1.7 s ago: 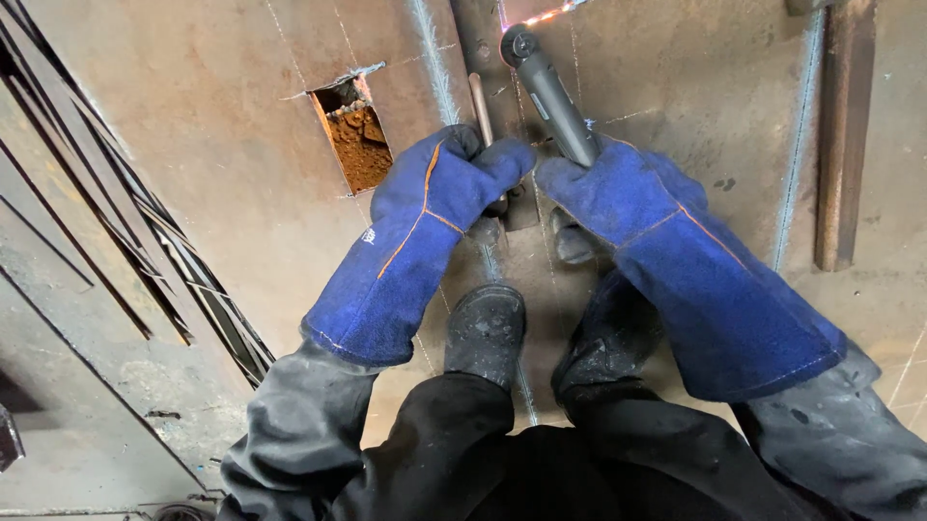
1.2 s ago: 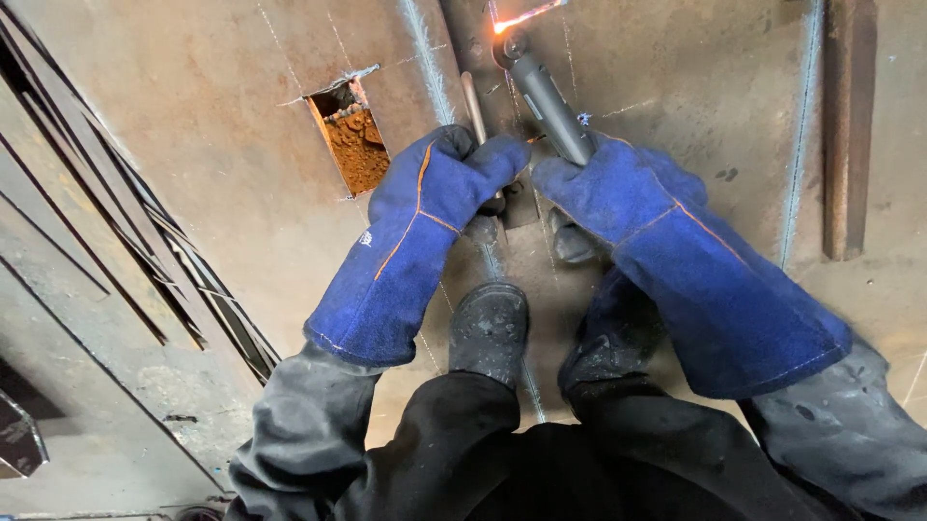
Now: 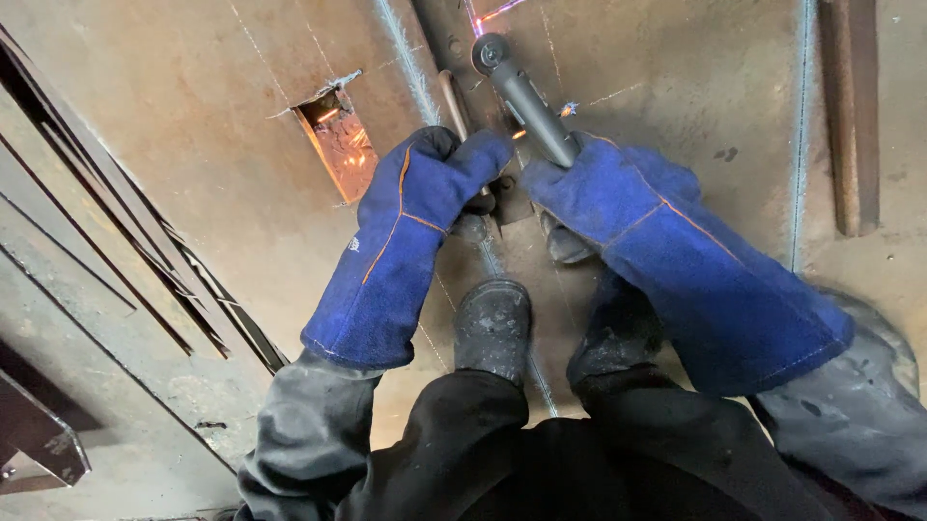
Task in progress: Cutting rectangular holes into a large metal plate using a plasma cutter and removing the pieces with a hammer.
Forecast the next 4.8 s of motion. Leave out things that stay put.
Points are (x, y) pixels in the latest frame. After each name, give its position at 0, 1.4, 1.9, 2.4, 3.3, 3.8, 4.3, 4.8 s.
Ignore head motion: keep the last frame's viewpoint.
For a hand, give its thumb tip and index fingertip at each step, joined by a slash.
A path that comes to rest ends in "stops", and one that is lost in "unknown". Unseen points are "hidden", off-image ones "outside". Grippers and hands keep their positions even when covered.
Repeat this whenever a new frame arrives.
plasma cutter torch: (527, 103) (527, 112) (529, 116) (529, 124) (533, 129) (536, 135) stops
right hand: (524, 169)/(538, 189) (530, 184)/(543, 194) (529, 185)/(543, 192) (529, 192)/(548, 195) (534, 199)/(544, 201) (535, 200)/(548, 207) (534, 200)/(547, 209) (536, 204)/(552, 202)

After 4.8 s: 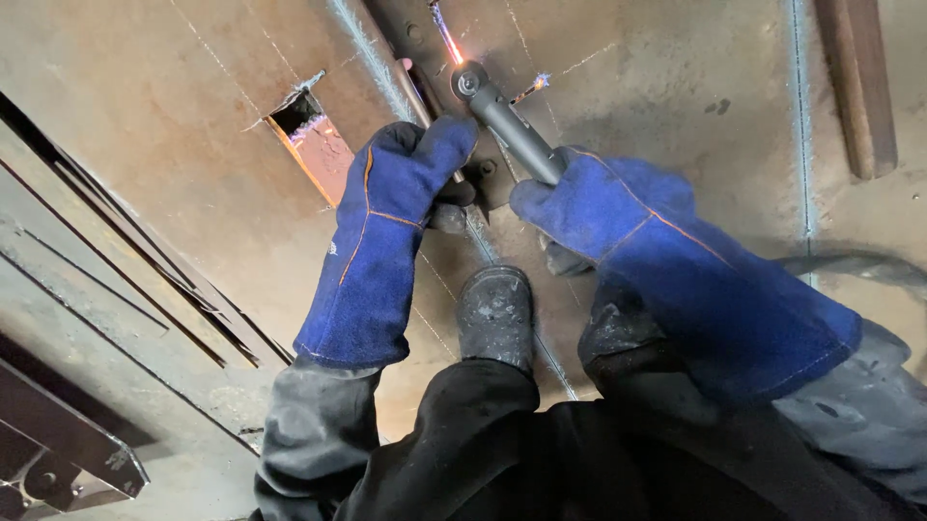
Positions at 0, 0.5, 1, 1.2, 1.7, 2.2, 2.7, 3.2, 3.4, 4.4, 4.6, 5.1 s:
plasma cutter torch: (507, 124) (510, 129) (512, 134) (514, 134) (516, 134) (516, 134) (519, 136) (521, 140) (522, 140) (520, 147) stops
metal straightedge guide with handle: (439, 94) (441, 96) (440, 96) (441, 95) (442, 95) (444, 95) (443, 95) (444, 94) (444, 93) (448, 82) (464, 75) (467, 78)
left hand: (465, 128)/(450, 155) (465, 126)/(449, 155) (465, 121)/(448, 153) (465, 123)/(448, 151) (464, 121)/(448, 148) (468, 121)/(456, 155) (471, 121)/(452, 157) (471, 117)/(451, 155) (471, 117)/(451, 155) (505, 92)/(485, 99) (497, 102)/(494, 99) (491, 115)/(492, 111)
right hand: (514, 192)/(536, 186) (515, 196)/(542, 186) (524, 205)/(534, 206) (525, 206)/(549, 215) (522, 204)/(546, 220) (524, 202)/(552, 224) (526, 207)/(550, 218) (529, 209)/(559, 233) (530, 212)/(558, 237) (532, 217)/(564, 226) (536, 216)/(565, 230) (527, 217)/(555, 241)

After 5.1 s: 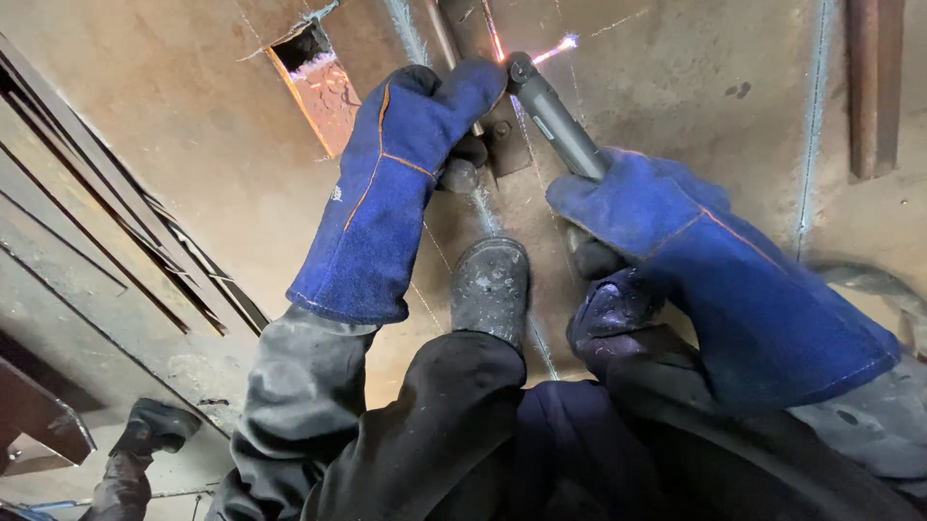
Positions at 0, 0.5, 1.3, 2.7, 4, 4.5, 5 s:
plasma cutter torch: (552, 117) (600, 74) (667, 48) (702, 14) outside outside outside
metal straightedge guide with handle: (469, 48) (470, 31) outside outside outside stops
left hand: (491, 90)/(492, 86) (494, 55)/(467, 99) (493, 42)/(466, 93) outside/(528, 44) outside/(526, 55) outside/(524, 46) outside/(522, 43)
right hand: (549, 189)/(573, 219) (586, 161)/(587, 167) (643, 137)/(639, 152) (687, 105)/(656, 109) outside/(630, 37) outside/(612, 28) outside/(599, 28)

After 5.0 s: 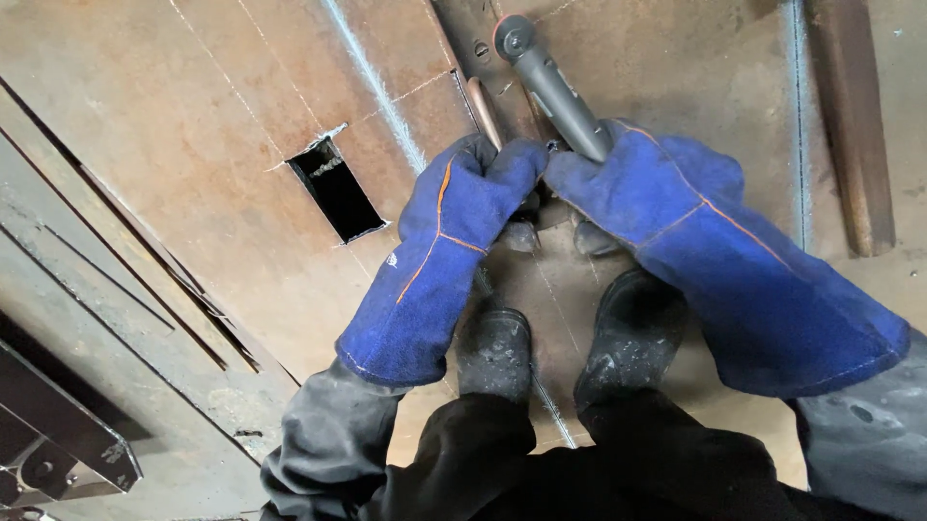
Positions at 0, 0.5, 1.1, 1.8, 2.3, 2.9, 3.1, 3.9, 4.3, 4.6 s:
plasma cutter torch: (553, 91) (552, 92) (552, 95) (555, 104) (556, 106) (560, 111) (561, 114) (564, 119) stops
right hand: (536, 165)/(574, 181) (543, 168)/(575, 172) (544, 167)/(568, 147) (537, 169)/(571, 164) (546, 175)/(575, 165) (553, 183)/(571, 192) (554, 187)/(573, 197) (565, 196)/(595, 207) stops

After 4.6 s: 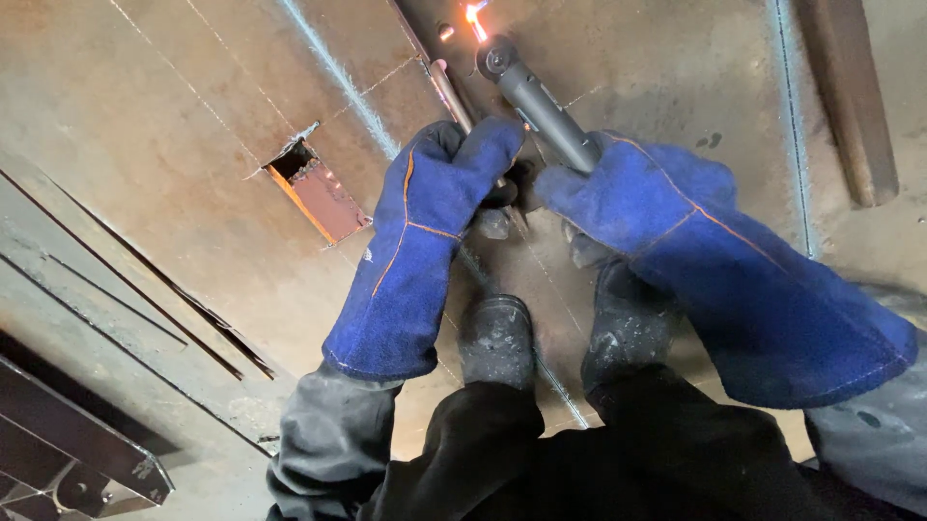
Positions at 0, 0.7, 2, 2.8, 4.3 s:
plasma cutter torch: (537, 106) (540, 109) (546, 117) (549, 117) (557, 131)
right hand: (540, 185)/(571, 193) (544, 185)/(579, 190) (550, 191)/(585, 195) (570, 231)/(587, 201) (557, 199)/(584, 212)

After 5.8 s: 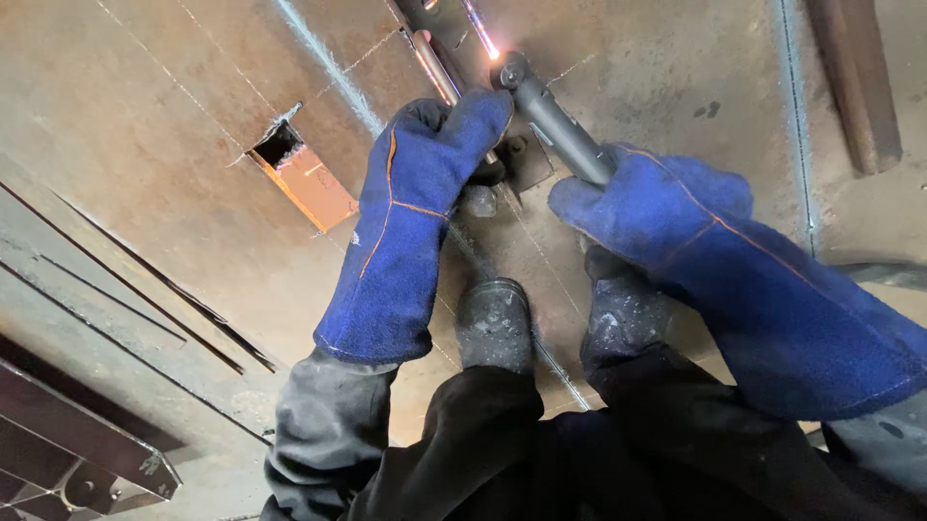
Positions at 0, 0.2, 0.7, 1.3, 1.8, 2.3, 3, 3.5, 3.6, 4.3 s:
plasma cutter torch: (552, 120) (553, 120) (556, 122) (558, 126) (563, 129) (568, 128) (575, 131) (583, 133) (584, 128) (624, 121)
metal straightedge guide with handle: (463, 64) (463, 62) (464, 58) (462, 59) (462, 55) (467, 53) (471, 52) (479, 52) (478, 50) (469, 58)
left hand: (498, 103)/(479, 138) (497, 99)/(475, 141) (498, 96)/(473, 129) (494, 92)/(472, 125) (491, 93)/(463, 118) (505, 95)/(502, 98) (499, 87)/(474, 119) (494, 90)/(469, 123) (493, 89)/(469, 124) (498, 90)/(476, 133)
right hand: (552, 190)/(584, 198) (564, 199)/(585, 204) (563, 192)/(588, 180) (564, 193)/(592, 186) (564, 197)/(589, 194) (574, 199)/(595, 205) (571, 201)/(604, 206) (577, 202)/(604, 210) (583, 200)/(609, 208) (616, 214)/(633, 210)

